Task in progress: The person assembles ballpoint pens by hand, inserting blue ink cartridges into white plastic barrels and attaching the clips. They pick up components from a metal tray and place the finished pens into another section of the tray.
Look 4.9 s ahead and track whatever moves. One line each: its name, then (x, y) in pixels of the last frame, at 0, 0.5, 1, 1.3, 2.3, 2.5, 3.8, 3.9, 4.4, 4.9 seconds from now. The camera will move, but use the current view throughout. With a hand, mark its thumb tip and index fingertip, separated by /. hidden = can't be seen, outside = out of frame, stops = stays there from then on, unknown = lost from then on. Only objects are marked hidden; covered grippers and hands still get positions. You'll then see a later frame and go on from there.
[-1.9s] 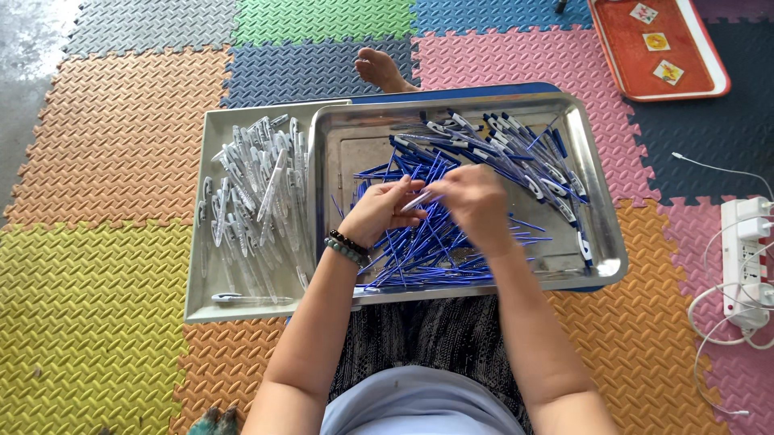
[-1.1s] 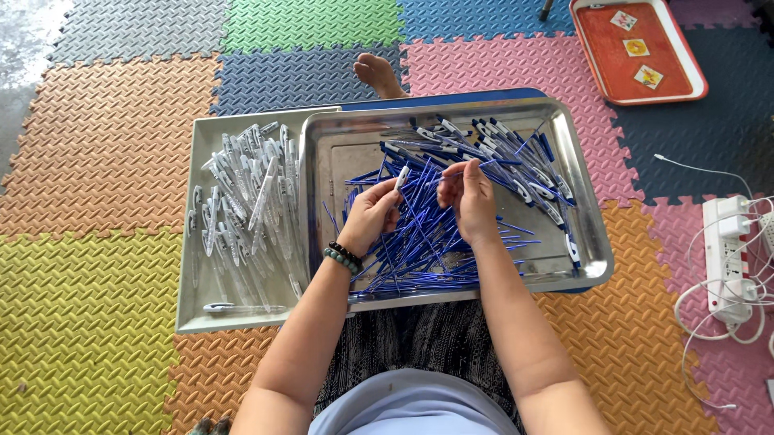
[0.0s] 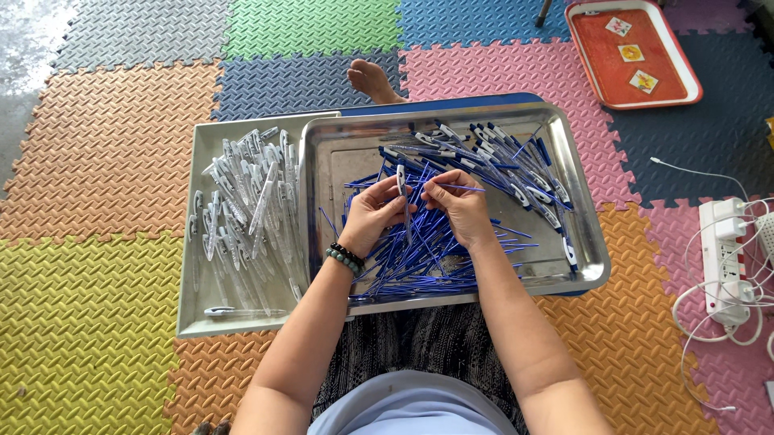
clear pen barrel with white clip: (404, 198) (405, 188) (410, 193) (413, 197) (415, 197) (416, 198) (429, 220) stops
thin blue ink refill: (455, 186) (461, 179) (453, 194) (451, 199) (450, 197) (454, 197) (471, 187) stops
left hand: (406, 198)/(402, 175) (406, 186)/(401, 166) (412, 196)/(408, 175) (416, 197)/(411, 176) (419, 199)/(410, 178) (420, 199)/(412, 177) (431, 218)/(434, 199) stops
right hand: (426, 184)/(433, 181) (430, 171)/(439, 173) (418, 184)/(434, 189) (418, 189)/(434, 195) (418, 188)/(432, 193) (421, 188)/(436, 193) (447, 169)/(437, 180) stops

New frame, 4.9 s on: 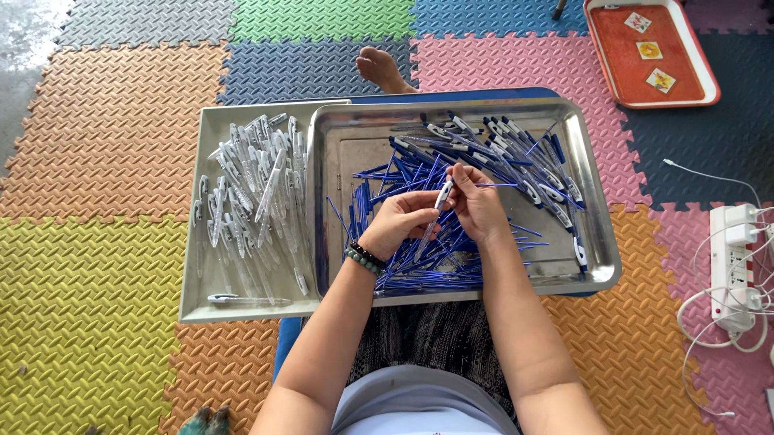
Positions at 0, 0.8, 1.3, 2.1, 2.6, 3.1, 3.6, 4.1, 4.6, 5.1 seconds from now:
clear pen barrel with white clip: (437, 213) (415, 215) (418, 231) (383, 172) hidden hidden hidden hidden hidden hidden
clear pen barrel with white clip: hidden hidden hidden hidden hidden (506, 189) (417, 184) (404, 185) (415, 196) (417, 195)
thin blue ink refill: (486, 185) (489, 183) (485, 185) (492, 183) (508, 179) (479, 197) (443, 218) (437, 224) (472, 171) (460, 182)
blue ink cartridge with dark blue plunger: (451, 176) (449, 190) (447, 198) hidden hidden hidden hidden hidden hidden hidden
left hand: (439, 214)/(443, 192) (415, 206)/(432, 183) (424, 216)/(441, 202) (386, 183)/(383, 155) (311, 174)/(300, 154) (405, 194)/(410, 182) (396, 172)/(411, 170) (404, 182)/(405, 170) (415, 191)/(419, 172) (418, 191)/(422, 171)
right hand: (459, 164)/(449, 170) (458, 160)/(461, 158) (448, 169)/(444, 180) (459, 164)/(457, 170) (488, 165)/(516, 159) (479, 187)/(485, 181) (413, 193)/(410, 188) (405, 209)/(404, 203) (441, 175)/(445, 173) (426, 182)/(435, 179)

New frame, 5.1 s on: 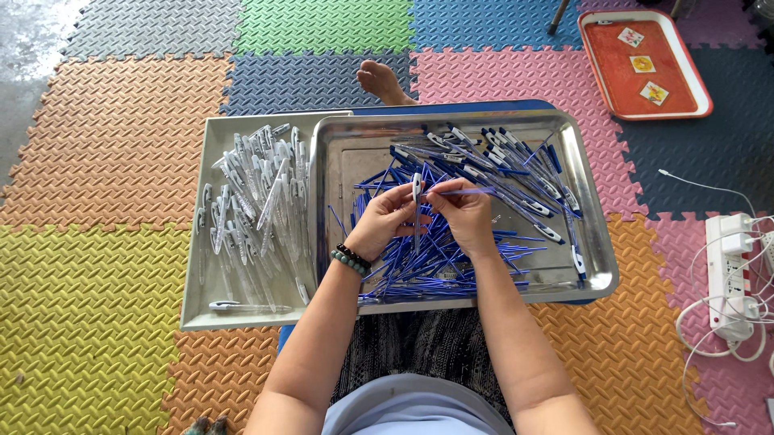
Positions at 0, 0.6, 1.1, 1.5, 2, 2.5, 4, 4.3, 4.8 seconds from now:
clear pen barrel with white clip: (417, 205) (415, 204) (417, 206) (417, 209) (425, 219) (425, 224) (423, 234) (418, 234) (407, 234)
thin blue ink refill: (460, 192) (456, 203) (456, 205) (450, 208) (479, 196) (478, 192) (500, 194) (508, 196) (495, 189)
blue ink cartridge with dark blue plunger: hidden hidden hidden hidden hidden (438, 192) (453, 198) (454, 196) (441, 197)
left hand: (418, 202)/(422, 181) (416, 201)/(420, 181) (418, 202)/(420, 185) (418, 205)/(419, 188) (427, 217)/(433, 201) (431, 227)/(436, 206) (430, 240)/(438, 211) (421, 236)/(434, 204) (410, 230)/(427, 196)
right hand: (426, 192)/(434, 190) (420, 198)/(437, 201) (419, 197)/(437, 202) (416, 204)/(431, 207) (444, 179)/(440, 181) (442, 181)/(434, 187) (473, 169)/(460, 172) (488, 167)/(473, 170) (456, 174)/(455, 169)

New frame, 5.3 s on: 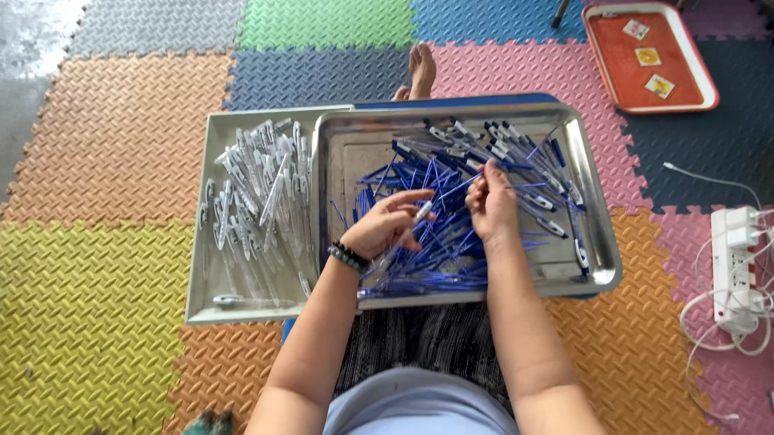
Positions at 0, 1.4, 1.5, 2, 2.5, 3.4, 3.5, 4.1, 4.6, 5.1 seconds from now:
clear pen barrel with white clip: (409, 228) (413, 214) (410, 210) (399, 199) (291, 151) hidden hidden hidden hidden hidden
clear pen barrel with white clip: hidden hidden hidden hidden (519, 194) (466, 182) (436, 192) (428, 198) (428, 199) (426, 186)
thin blue ink refill: (515, 186) (513, 166) (512, 161) hidden hidden hidden hidden hidden hidden hidden
left hand: (416, 223)/(431, 193) (431, 220)/(428, 204) (429, 217)/(429, 204) (420, 200)/(418, 179) (297, 169)/(290, 135) (336, 157)/(319, 141) (376, 164)/(371, 157) (305, 160)/(284, 145) (305, 156)/(278, 140) (425, 187)/(429, 182)
right hand: (492, 159)/(480, 169) (507, 158)/(484, 158) (517, 163)/(491, 156) (527, 184)/(541, 180) (511, 204)/(519, 195) (464, 184)/(463, 178) (436, 193)/(431, 188) (426, 196)/(423, 191) (427, 198)/(423, 194) (418, 214)/(407, 210)

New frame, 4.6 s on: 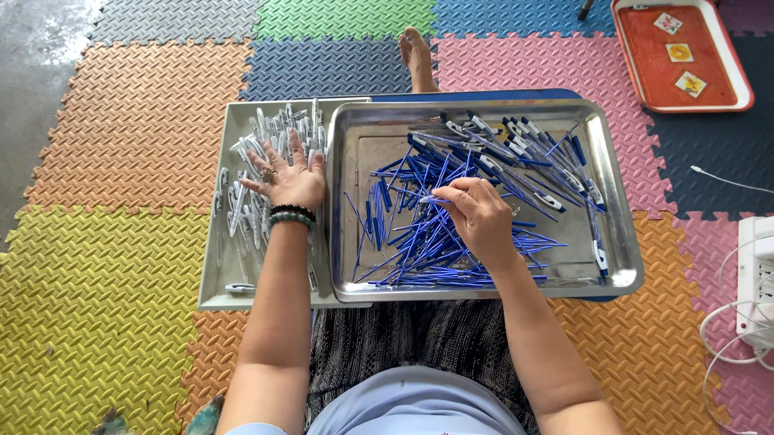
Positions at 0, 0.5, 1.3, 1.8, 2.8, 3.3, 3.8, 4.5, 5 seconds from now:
clear pen barrel with white clip: (440, 198) (439, 185) (423, 189) (430, 193) (432, 196) (442, 209) (444, 214) (444, 218) (446, 224)
thin blue ink refill: hidden hidden (489, 171) (471, 200) (472, 204) (499, 183) (500, 182) (507, 182) (512, 181)
left hand: (318, 151)/(292, 133) (438, 186)/(442, 180) (427, 188)/(433, 172) (437, 197)/(435, 172) (439, 201)/(434, 173) (447, 216)/(448, 192) (450, 224)/(455, 200) (450, 226)/(456, 203) (450, 231)/(458, 209)
right hand: (440, 197)/(436, 193) (430, 212)/(419, 209) (454, 174)/(456, 174) (435, 190)/(446, 190) (436, 193)/(445, 193) (459, 174)/(460, 175) (464, 171)/(453, 177) (471, 167)/(457, 170) (483, 163)/(468, 164)

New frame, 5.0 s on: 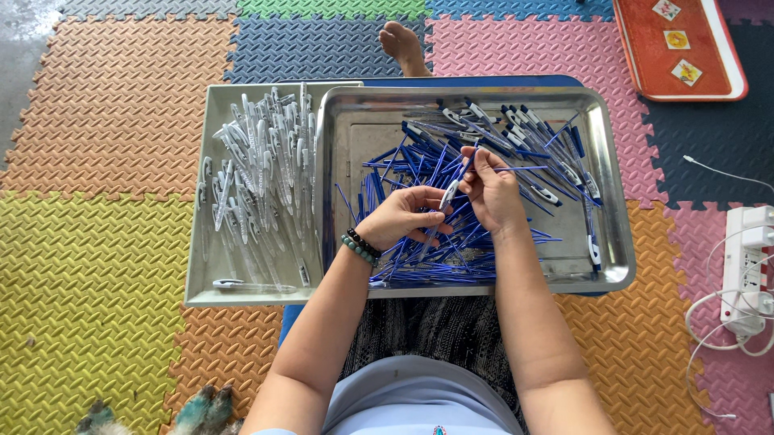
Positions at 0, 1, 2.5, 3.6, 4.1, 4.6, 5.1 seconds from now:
clear pen barrel with white clip: (440, 211) (414, 200) (393, 168) hidden hidden hidden hidden
clear pen barrel with white clip: hidden hidden hidden (496, 160) (502, 154) (426, 171) (418, 183)
thin blue ink refill: (508, 168) (489, 169) (526, 171) hidden hidden (455, 181) (496, 163)
blue ink cartridge with dark blue plunger: (464, 170) (451, 186) hidden hidden hidden hidden hidden
left hand: (445, 219)/(452, 196) (421, 191)/(432, 178) (404, 169)/(405, 175) (378, 163)/(373, 135) (427, 198)/(430, 170) (426, 172)/(431, 167) (413, 171)/(411, 149)
right hand: (479, 149)/(463, 150) (448, 168)/(443, 177) (493, 149)/(483, 158) (493, 168)/(502, 165) (497, 157)/(505, 154) (422, 184)/(430, 175) (506, 148)/(464, 170)

